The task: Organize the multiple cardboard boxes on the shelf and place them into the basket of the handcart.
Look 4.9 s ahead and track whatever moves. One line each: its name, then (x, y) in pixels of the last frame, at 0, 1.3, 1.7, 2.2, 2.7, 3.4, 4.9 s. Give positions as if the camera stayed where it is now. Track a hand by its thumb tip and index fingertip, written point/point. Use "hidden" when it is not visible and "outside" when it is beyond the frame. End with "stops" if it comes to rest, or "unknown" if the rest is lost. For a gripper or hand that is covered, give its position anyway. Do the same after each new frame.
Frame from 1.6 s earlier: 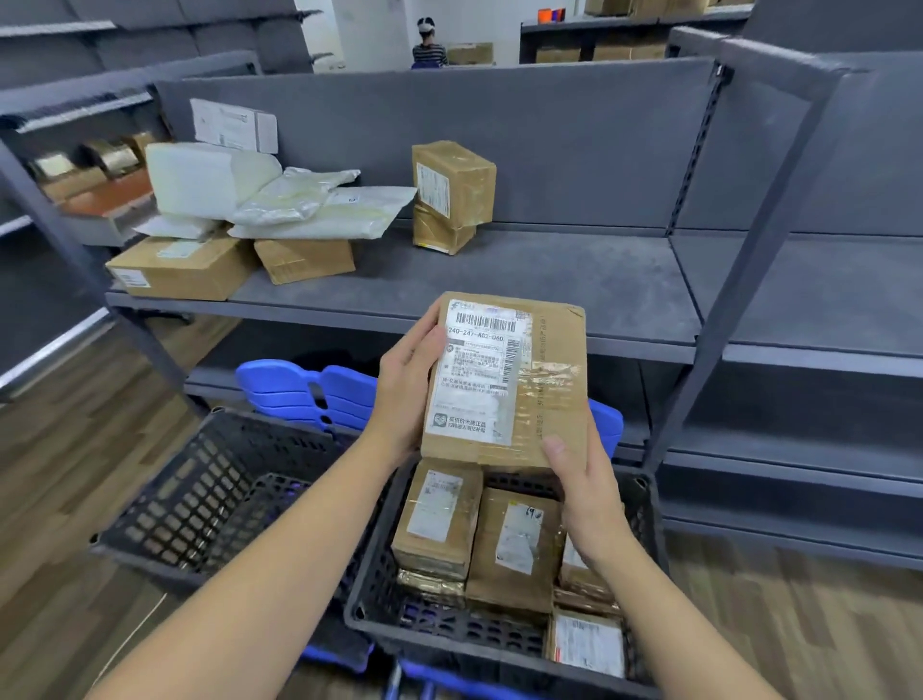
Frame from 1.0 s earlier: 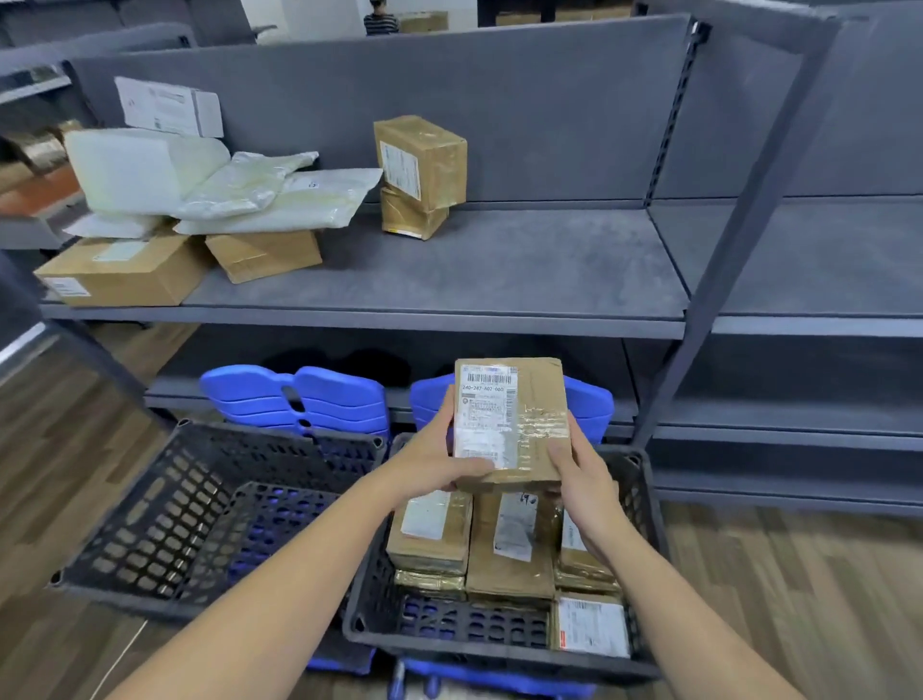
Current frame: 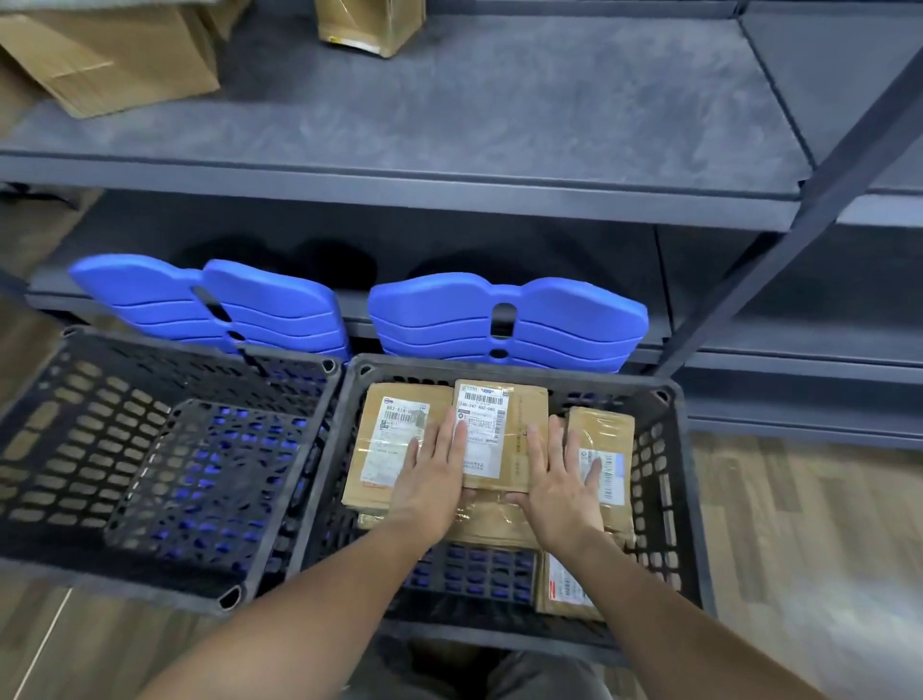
flat taped cardboard box with label: (499, 436) (501, 456) stops
oblong cardboard box with label: outside outside outside outside outside (452, 85) (510, 407)
left hand: (448, 483)/(453, 413) (235, 184)/(237, 127) (305, 122)/(307, 70) (331, 122)/(338, 109) (312, 62)/(334, 74) outside (408, 370)/(425, 333)
right hand: (508, 487)/(540, 422) (273, 167)/(295, 124) outside outside outside (440, 108)/(475, 137) (631, 398)/(587, 379)

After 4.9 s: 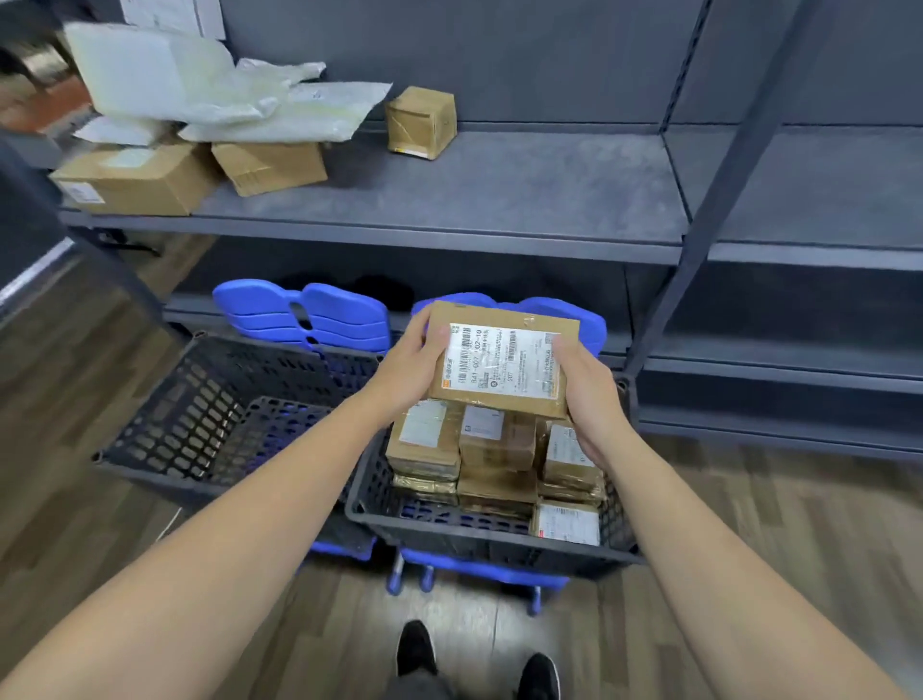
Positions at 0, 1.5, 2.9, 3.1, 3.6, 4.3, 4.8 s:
oblong cardboard box with label: (502, 359) (487, 391) (487, 325) (490, 336) (481, 361) (472, 355) (480, 323)
left hand: (449, 316)/(456, 305) (439, 345)/(452, 326) (458, 280)/(472, 290) (474, 289)/(484, 301) (453, 271)/(464, 328) (436, 272)/(448, 322) (366, 261)/(404, 296)
right hand: (557, 336)/(540, 334) (557, 399)/(508, 427) (520, 371)/(509, 362) (516, 373)/(517, 366) (513, 418)/(525, 365) (496, 376)/(481, 384) (526, 343)/(513, 332)

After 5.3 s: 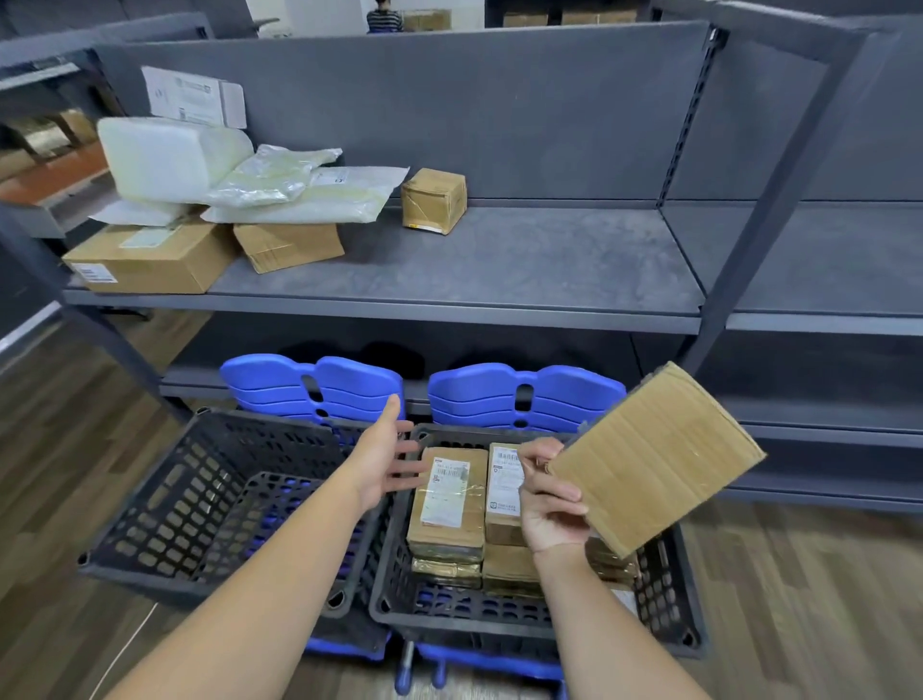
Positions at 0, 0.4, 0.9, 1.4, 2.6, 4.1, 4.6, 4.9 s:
oblong cardboard box with label: (520, 400) (516, 397) (511, 393) (553, 366) (541, 480) (529, 593) stops
left hand: (398, 398)/(417, 425) (399, 394)/(415, 421) (457, 389)/(469, 394) (441, 385)/(456, 405) (488, 477)/(499, 470) (488, 540)/(479, 538) (498, 510)/(479, 468) (444, 466)/(421, 427)

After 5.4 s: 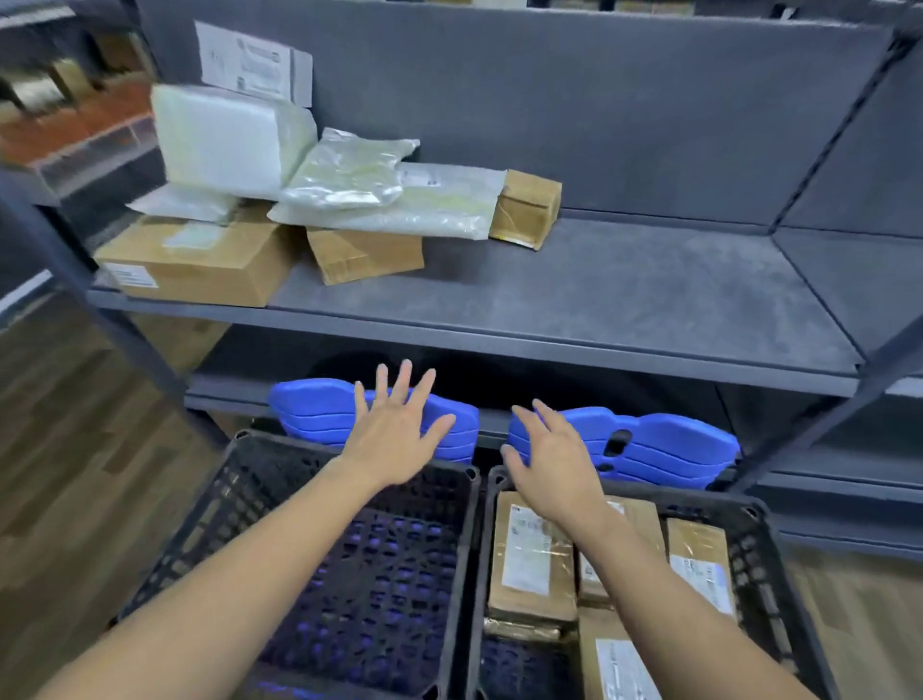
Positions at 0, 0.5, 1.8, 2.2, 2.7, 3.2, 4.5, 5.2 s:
small cube-shaped cardboard box: (525, 209) (525, 209) (573, 257) (594, 301) (666, 370) (718, 445) (787, 582) (787, 609)
left hand: (447, 414)/(427, 367) (492, 333)/(476, 292) (545, 213)/(556, 205) (548, 287)/(537, 271) (643, 402)/(606, 399) (710, 496)/(670, 457) outside/(649, 615) (709, 678)/(652, 597)
right hand: (505, 445)/(519, 406) (530, 293)/(548, 267) (584, 294)/(550, 305) (611, 314)/(616, 294) (718, 379)/(692, 354) (756, 465)/(742, 416) (814, 595)/(797, 567) (795, 599)/(773, 567)

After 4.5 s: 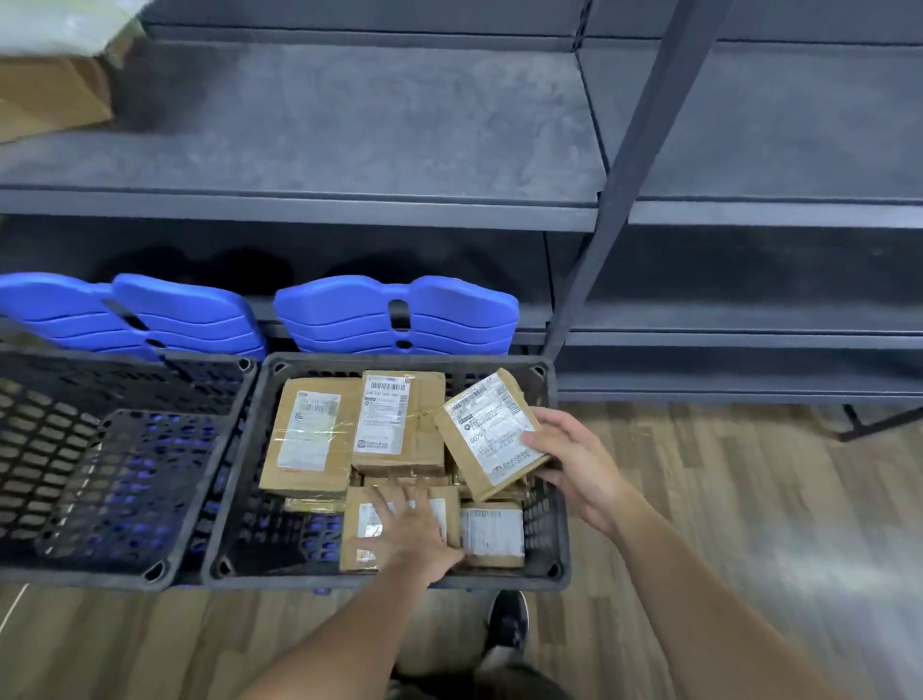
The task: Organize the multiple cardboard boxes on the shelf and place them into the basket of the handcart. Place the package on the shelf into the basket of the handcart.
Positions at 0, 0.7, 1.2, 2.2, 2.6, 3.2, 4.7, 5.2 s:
small cube-shaped cardboard box: (492, 432) (490, 457) (495, 495) (492, 531) (491, 533) (486, 533) (491, 528) (491, 528)
left hand: (468, 553)/(419, 478) (450, 525)/(417, 462) (476, 550)/(465, 449) (443, 542)/(426, 479) (444, 543)/(428, 480) (444, 541)/(429, 477) (381, 413)/(363, 357) (152, 376)/(140, 308)
right hand: (523, 440)/(524, 417) (513, 447)/(509, 420) (506, 483)/(501, 443) (505, 568)/(481, 488) (518, 535)/(486, 480) (487, 548)/(483, 481) (419, 396)/(430, 352) (217, 376)/(252, 320)

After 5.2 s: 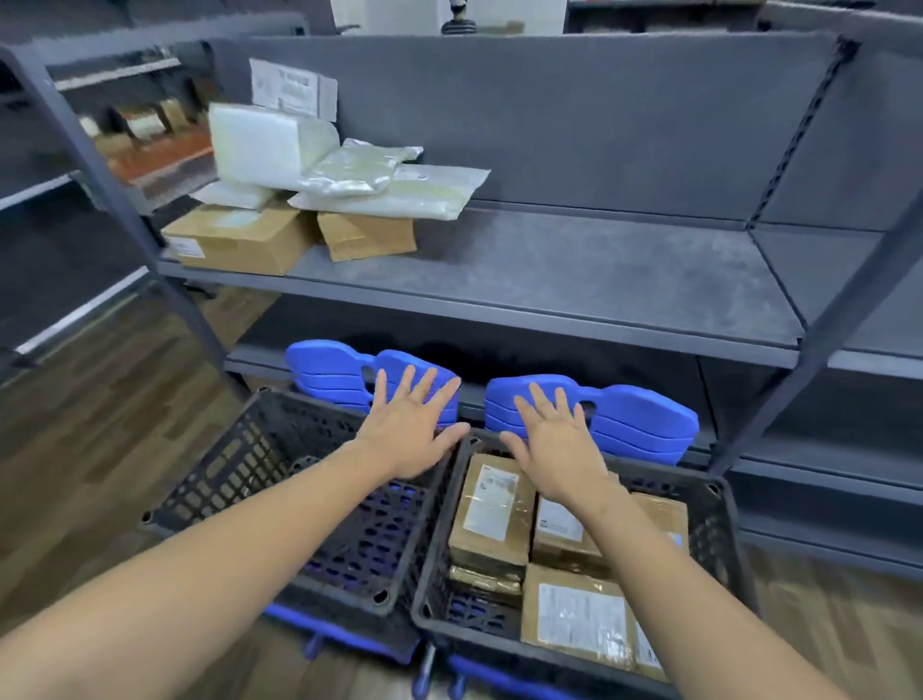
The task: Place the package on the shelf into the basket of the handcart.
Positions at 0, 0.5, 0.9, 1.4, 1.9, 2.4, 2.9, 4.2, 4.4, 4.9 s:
shiny white plastic mailer package: (358, 167) (358, 167) (358, 167) (358, 167) (355, 159) (361, 188) (350, 172) (372, 222) (360, 223) (342, 222)
left hand: (467, 421)/(455, 373) (365, 378)/(361, 341) (324, 335)/(312, 299) (327, 280)/(327, 244) (323, 186)/(342, 176) (303, 253)/(304, 232) (278, 212)/(280, 197) (300, 250)/(314, 225) (303, 271)/(311, 238) (301, 279)/(306, 246)
right hand: (503, 430)/(520, 394) (452, 427)/(464, 388) (405, 372)/(417, 339) (395, 275)/(401, 228) (367, 228)/(383, 206) (369, 162)/(380, 161) (352, 170)/(353, 158) (380, 186)/(383, 168) (362, 189)/(372, 177) (362, 174)/(358, 173)

